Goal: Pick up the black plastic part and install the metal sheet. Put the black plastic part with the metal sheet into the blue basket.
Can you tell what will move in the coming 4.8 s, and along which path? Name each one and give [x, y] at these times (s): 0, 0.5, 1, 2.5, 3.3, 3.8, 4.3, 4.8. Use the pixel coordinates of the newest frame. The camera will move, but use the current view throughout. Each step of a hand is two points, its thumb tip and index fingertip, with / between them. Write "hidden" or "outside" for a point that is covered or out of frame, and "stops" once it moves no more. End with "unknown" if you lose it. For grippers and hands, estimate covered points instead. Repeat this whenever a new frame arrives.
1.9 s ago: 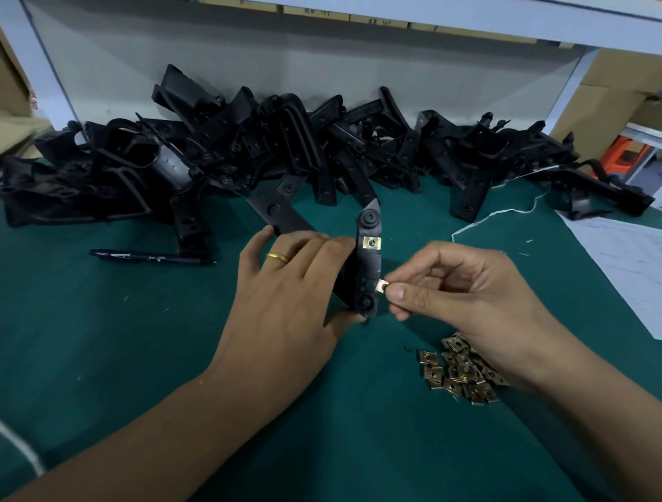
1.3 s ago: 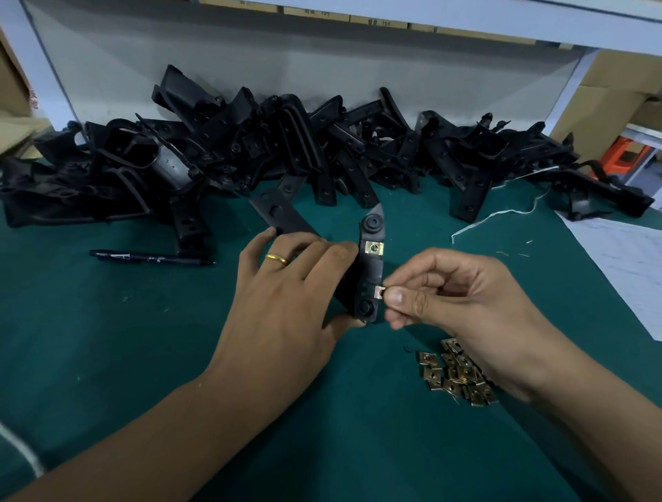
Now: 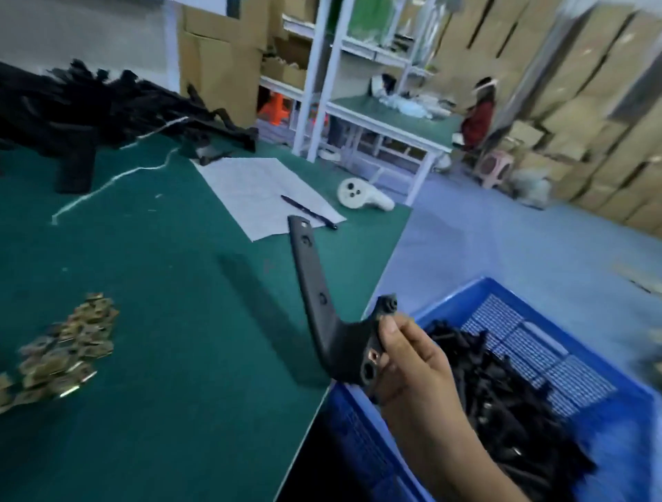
brass metal clip: hidden hidden hidden hidden [95, 294] outside outside outside
right hand: [380, 321]/[379, 330] [395, 365]/[396, 359] outside outside [109, 302]/[91, 292] outside outside outside

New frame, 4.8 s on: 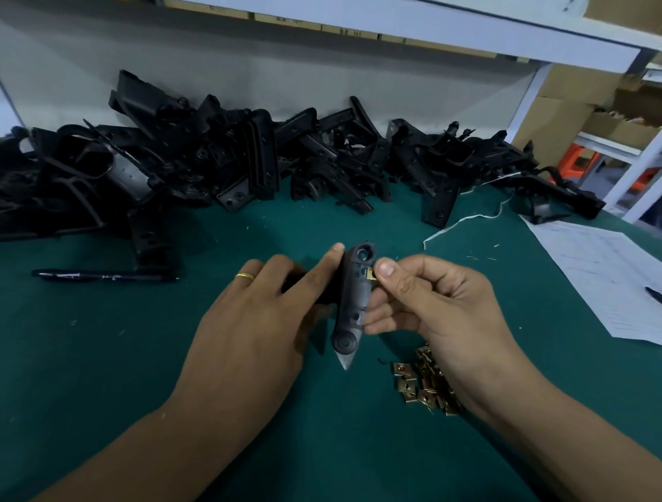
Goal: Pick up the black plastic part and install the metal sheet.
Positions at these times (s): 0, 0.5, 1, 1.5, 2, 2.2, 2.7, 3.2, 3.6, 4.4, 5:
black plastic bracket: [349, 293] [346, 293] [335, 283] [336, 282] [335, 282] [336, 282] [337, 284] [336, 283] [337, 284] [333, 279] [331, 275]
brass metal clip: [371, 273] [360, 273] [348, 263] [347, 263] [347, 263] [347, 263] [348, 264] [347, 263] [348, 263] [344, 259] [342, 255]
brass metal clip: hidden hidden hidden hidden [401, 390] [386, 350] [378, 291] [368, 308] [386, 299] [371, 282] [376, 277]
left hand: [310, 315]/[331, 247] [309, 314]/[325, 242] [310, 299]/[312, 238] [308, 298]/[310, 239] [308, 295]/[309, 236] [307, 297]/[309, 239] [304, 298]/[308, 238] [306, 296]/[307, 237] [305, 299]/[309, 237] [307, 295]/[306, 238] [306, 293]/[304, 234]
right hand: [384, 266]/[375, 288] [378, 265]/[372, 301] [401, 369]/[399, 355] [393, 394]/[400, 383] [404, 401]/[401, 386] [391, 361]/[382, 351] [384, 296]/[383, 299] [372, 312]/[389, 331] [384, 318]/[405, 323] [384, 281]/[365, 273] [387, 279]/[368, 273]

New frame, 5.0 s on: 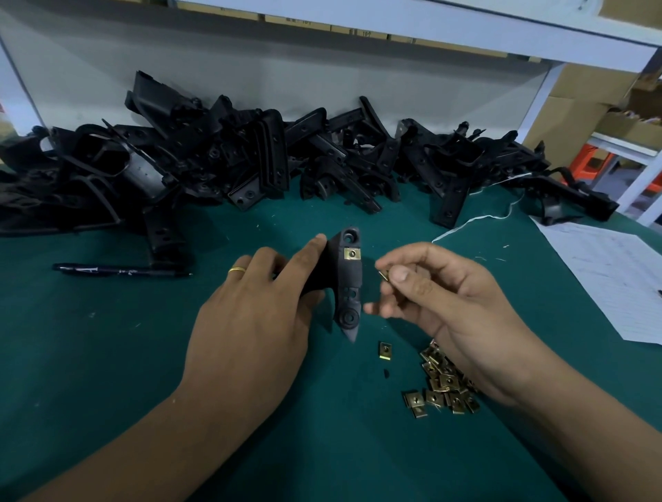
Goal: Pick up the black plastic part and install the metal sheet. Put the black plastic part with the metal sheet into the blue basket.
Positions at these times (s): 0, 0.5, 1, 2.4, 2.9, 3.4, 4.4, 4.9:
black plastic bracket: [345, 183] [345, 183] [345, 183] [345, 183] [345, 183] [345, 183] [345, 183] [328, 215]
brass metal clip: [385, 275] [369, 288] [360, 295] outside hidden hidden hidden hidden
right hand: [396, 277]/[377, 271] [383, 277]/[375, 302] [370, 283]/[369, 316] unknown

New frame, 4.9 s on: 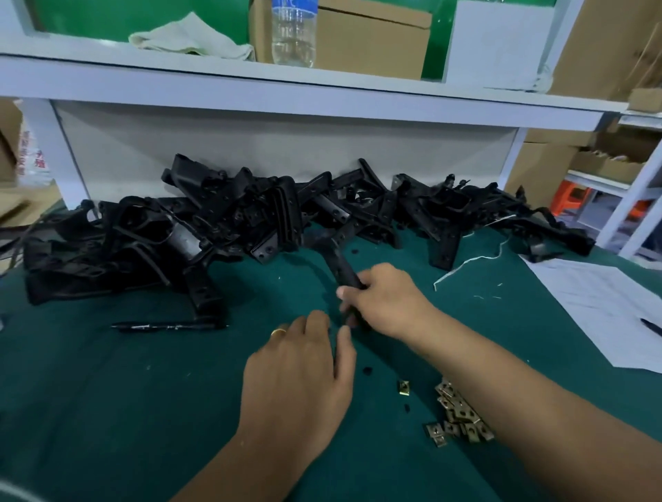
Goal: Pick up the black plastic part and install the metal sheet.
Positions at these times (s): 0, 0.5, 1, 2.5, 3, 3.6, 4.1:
black plastic bracket: [339, 264] [370, 294] [351, 296] [390, 332] [383, 323] stops
brass metal clip: [403, 387] [403, 387] [403, 383] [407, 314] [399, 309] [396, 308] [393, 306]
brass metal clip: hidden hidden hidden hidden hidden [468, 370] [445, 356]
left hand: [348, 331]/[332, 344] [352, 342]/[338, 302] [347, 335]/[326, 284] [361, 363]/[375, 293] [361, 356]/[369, 290] [358, 355]/[363, 291] [357, 355]/[361, 291]
right hand: [339, 288]/[346, 305] [397, 363]/[400, 358] [408, 387]/[406, 379] [419, 318]/[418, 308] [468, 336]/[467, 339] [468, 372]/[468, 366] [446, 362]/[442, 354]

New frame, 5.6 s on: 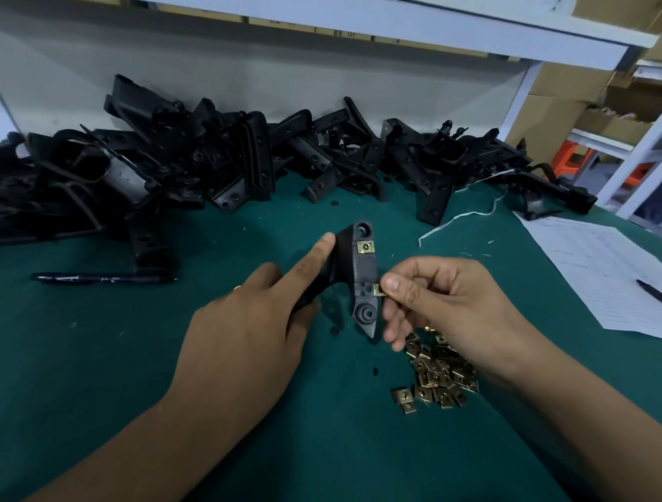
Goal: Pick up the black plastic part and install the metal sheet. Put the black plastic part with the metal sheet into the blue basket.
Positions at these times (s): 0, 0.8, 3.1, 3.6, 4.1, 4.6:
black plastic bracket: [430, 189] [430, 189] [430, 189] [436, 189] [452, 138] [397, 292]
brass metal clip: [380, 290] [362, 288] hidden hidden hidden hidden
right hand: [385, 282]/[383, 300] [372, 271]/[376, 314] unknown

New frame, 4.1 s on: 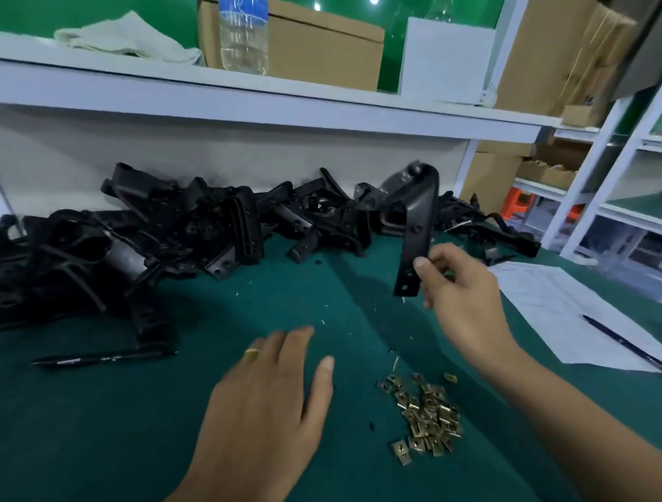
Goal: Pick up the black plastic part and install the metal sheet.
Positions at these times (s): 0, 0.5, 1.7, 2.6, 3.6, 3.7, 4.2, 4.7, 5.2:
black plastic bracket: [416, 212] [385, 349] [340, 367] [332, 351] [332, 352] [331, 352] [324, 340] [322, 336] [330, 347]
brass metal clip: hidden hidden [384, 352] [358, 334] [347, 335] [346, 335] [337, 322] [333, 319] [344, 328]
brass metal clip: hidden hidden [398, 383] [398, 383] [399, 385] [399, 382] [359, 348] [351, 363] [354, 378]
left hand: [333, 358]/[318, 334] [330, 375]/[360, 324] [326, 374]/[335, 315] [310, 374]/[318, 302] [318, 367]/[318, 307] [318, 367]/[317, 308] [309, 363]/[310, 296] [308, 359]/[307, 296] [316, 365]/[322, 304]
right hand: [418, 259]/[423, 278] [372, 367]/[376, 367] [386, 362]/[384, 350] [368, 327]/[359, 342] [397, 382]/[399, 379] [396, 374]/[400, 373] [369, 353]/[355, 342] [359, 364]/[353, 354] [360, 376]/[355, 367]

